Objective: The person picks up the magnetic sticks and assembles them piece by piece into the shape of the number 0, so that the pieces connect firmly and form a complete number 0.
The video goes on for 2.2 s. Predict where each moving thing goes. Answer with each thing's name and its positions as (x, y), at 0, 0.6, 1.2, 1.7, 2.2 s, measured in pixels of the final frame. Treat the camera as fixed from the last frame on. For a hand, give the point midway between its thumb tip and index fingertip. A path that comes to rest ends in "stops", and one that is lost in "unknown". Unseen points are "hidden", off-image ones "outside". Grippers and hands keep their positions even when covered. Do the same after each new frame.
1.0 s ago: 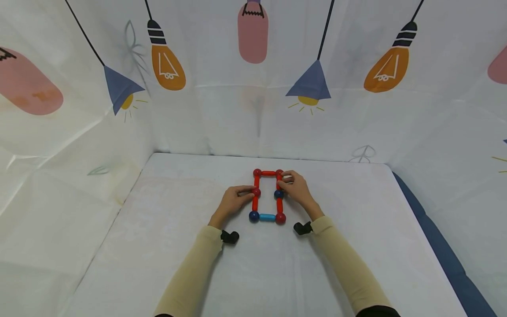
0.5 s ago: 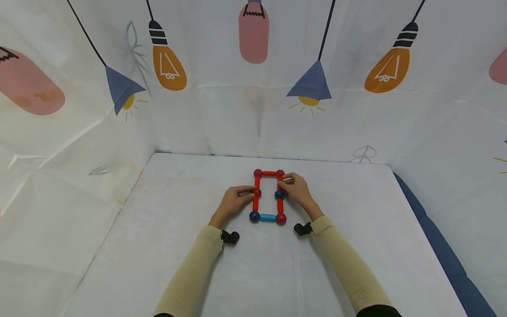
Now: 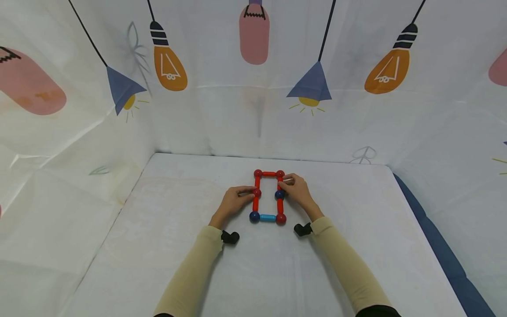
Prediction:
right hand: (282, 182) (282, 183) (281, 192) stops

